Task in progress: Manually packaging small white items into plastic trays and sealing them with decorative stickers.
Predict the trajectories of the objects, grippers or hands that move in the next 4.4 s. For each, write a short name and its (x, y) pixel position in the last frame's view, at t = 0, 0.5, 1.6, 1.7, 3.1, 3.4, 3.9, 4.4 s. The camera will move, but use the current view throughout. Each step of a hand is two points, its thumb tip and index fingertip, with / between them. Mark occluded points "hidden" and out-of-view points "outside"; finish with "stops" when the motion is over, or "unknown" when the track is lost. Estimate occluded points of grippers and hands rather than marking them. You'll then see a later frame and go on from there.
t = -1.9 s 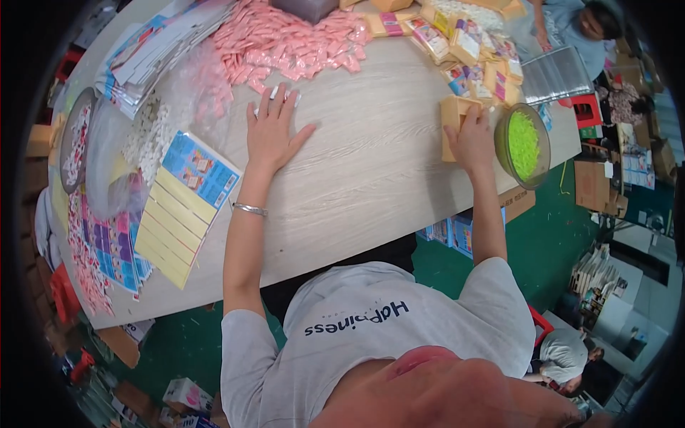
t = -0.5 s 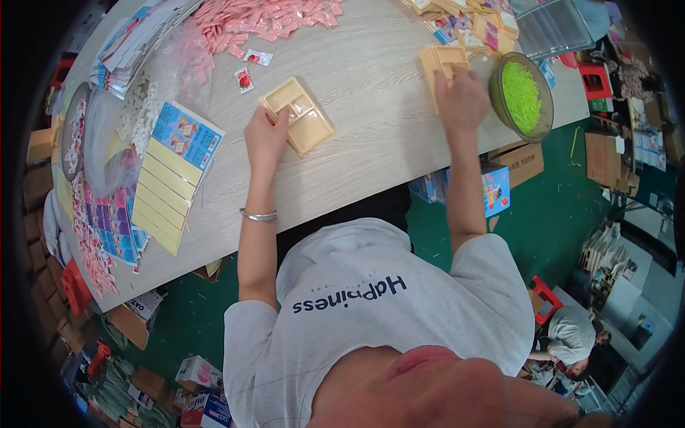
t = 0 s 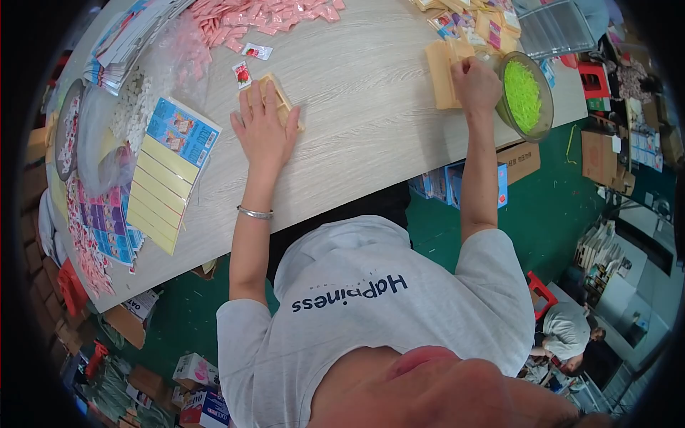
beige plastic compartment tray: (278, 107) (247, 129) (247, 129) (247, 129) (242, 127) stops
beige plastic compartment tray: (463, 64) (319, 73) (305, 108) (305, 107) (282, 102) stops
beige plastic compartment tray: hidden (457, 74) (340, 84) (337, 84) (325, 79) stops
beige plastic compartment tray: hidden hidden (462, 79) (462, 79) (373, 79) (367, 69) (376, 74) (376, 74)
left hand: (293, 110)/(269, 83) (287, 103)/(267, 75) (311, 133)/(307, 100) (311, 133)/(306, 100) (302, 140)/(275, 102) (304, 127)/(278, 89) (144, 89)/(140, 94) (118, 103)/(110, 99)
right hand: (455, 63)/(459, 68) (342, 56)/(357, 55) (330, 92)/(341, 96) (332, 91)/(342, 93) (348, 101)/(353, 70) (337, 98)/(336, 64) (151, 91)/(151, 84) (134, 93)/(134, 91)

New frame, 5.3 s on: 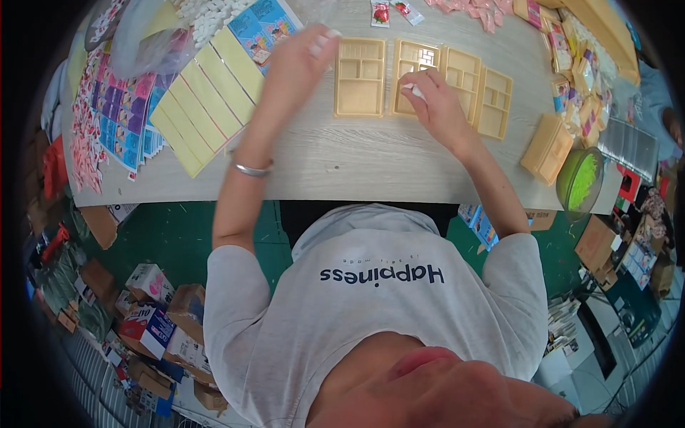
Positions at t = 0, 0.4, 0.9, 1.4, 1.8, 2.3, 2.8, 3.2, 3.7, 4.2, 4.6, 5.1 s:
beige plastic compartment tray: (415, 77) (415, 77) (415, 77) (415, 77) (415, 77) (415, 77) (415, 77) (412, 67) stops
handful of small white pieces: (320, 45) (371, 97) (362, 96) (355, 90) stops
left hand: (330, 39)/(322, 35) (378, 93)/(378, 80) (363, 89)/(362, 80) (348, 88)/(347, 79) (357, 130)/(352, 120) (409, 109)/(406, 99) (381, 106)/(380, 93) (406, 101)/(407, 93) (425, 79)/(426, 70) (417, 105)/(415, 73) (355, 90)/(342, 52) (393, 122)/(369, 69)
right hand: (404, 92)/(403, 80) (420, 104)/(416, 88) (422, 96)/(417, 89) (397, 82)/(396, 76) (389, 92)/(394, 90) (463, 90)/(464, 81) (441, 106)/(441, 94) (476, 103)/(481, 94) (473, 105)/(474, 95) (422, 88)/(422, 80) (430, 103)/(428, 93) (456, 110)/(472, 87)

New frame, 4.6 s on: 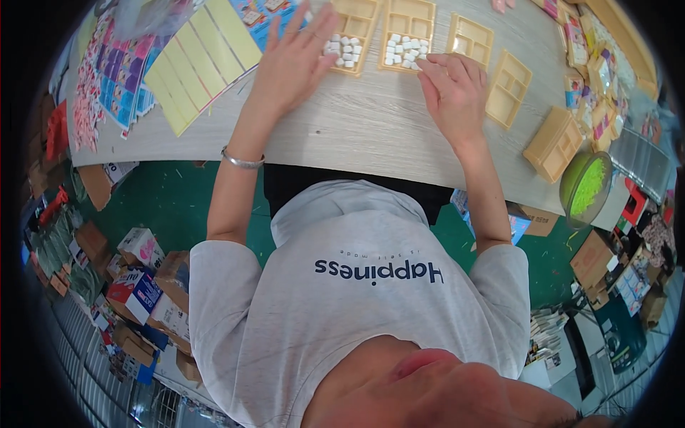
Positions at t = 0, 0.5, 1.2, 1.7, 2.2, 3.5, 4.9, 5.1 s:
left hand: (342, 52)/(329, 12) (382, 89)/(359, 32) (332, 88)/(323, 77) (333, 64)/(325, 57) outside outside (376, 23)/(396, 29) (392, 25)/(413, 33)
right hand: (425, 72)/(422, 61) (454, 84)/(471, 59) (392, 106)/(402, 75) (369, 79)/(363, 57) outside outside (483, 44)/(470, 39) (501, 49)/(487, 44)

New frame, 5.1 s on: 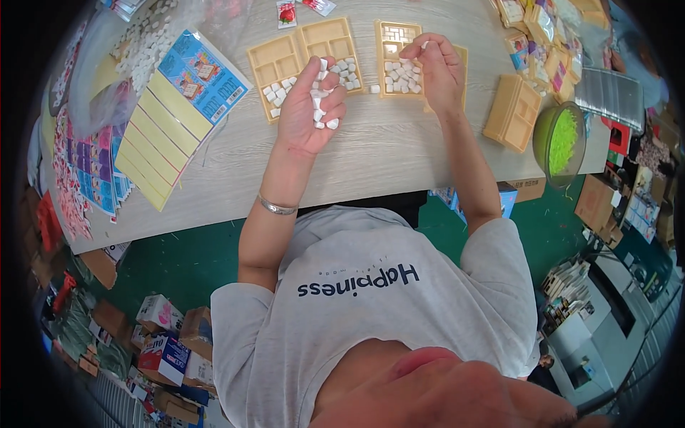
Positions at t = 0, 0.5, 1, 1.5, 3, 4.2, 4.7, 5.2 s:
handful of small white pieces: (321, 98) (406, 88) (450, 74) (436, 93) stops
left hand: (311, 59)/(332, 60) (413, 49)/(425, 59) (469, 69)/(470, 73) (404, 42)/(418, 45) (455, 81)/(463, 72) (370, 35)/(369, 32) (385, 80)/(385, 63) (410, 120)/(408, 67)
right hand: (426, 41)/(411, 41) (466, 102)/(474, 84) (452, 106)/(462, 93) (446, 99)/(449, 92) (452, 94)/(449, 86) (452, 63)/(446, 58) (407, 81)/(406, 78) (443, 33)/(428, 34)

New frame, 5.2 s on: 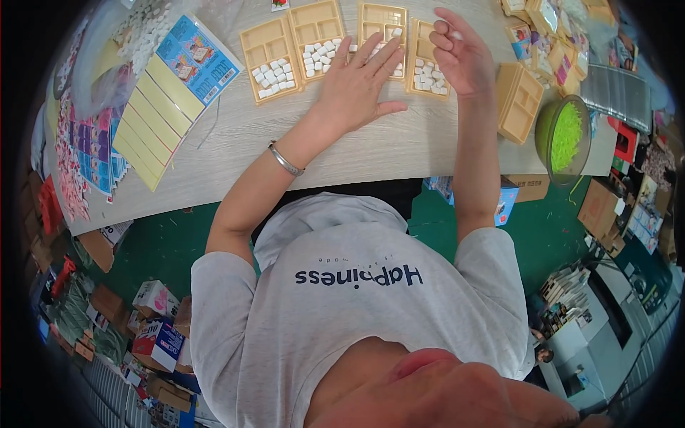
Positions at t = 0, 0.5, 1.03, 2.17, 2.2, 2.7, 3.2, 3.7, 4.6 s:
left hand: (404, 104)/(402, 49) (353, 46)/(348, 39) (355, 39)/(351, 32) (368, 87)/(384, 86) (361, 94)/(379, 93) (356, 82)/(368, 92) (421, 82)/(418, 75) (406, 51)/(398, 53) outside
right hand: (438, 15)/(423, 16) (394, 31)/(408, 35) (394, 56)/(401, 50) (416, 104)/(408, 112) (389, 111)/(387, 115) (407, 91)/(402, 72) (433, 94)/(434, 85) (449, 95)/(451, 79) outside

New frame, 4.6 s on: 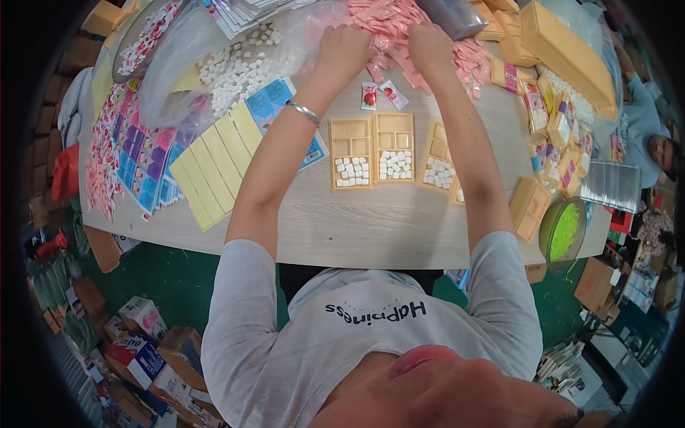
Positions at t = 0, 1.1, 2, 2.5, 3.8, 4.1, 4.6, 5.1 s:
small pink packet: hidden (358, 72) (358, 127) hidden (371, 136) stops
small pink packet: hidden (412, 59) (444, 138) (443, 140) (443, 140) (443, 140) (443, 140) hidden
small pink packet: hidden hidden hidden (443, 92) hidden hidden (475, 160) (475, 160)
left hand: (368, 46)/(362, 44) (357, 66)/(354, 72) (357, 117)/(352, 114) (358, 122)/(352, 106) (471, 194)/(486, 160) (483, 195)/(498, 160) (451, 135)/(458, 128) (476, 171)/(475, 163)
right hand: (411, 37)/(414, 33) (418, 50)/(418, 49) (458, 127)/(463, 127) (435, 93)/(443, 85) (564, 217)/(566, 214) (574, 237)/(575, 236) (483, 161)/(482, 151) (562, 229)/(567, 224)

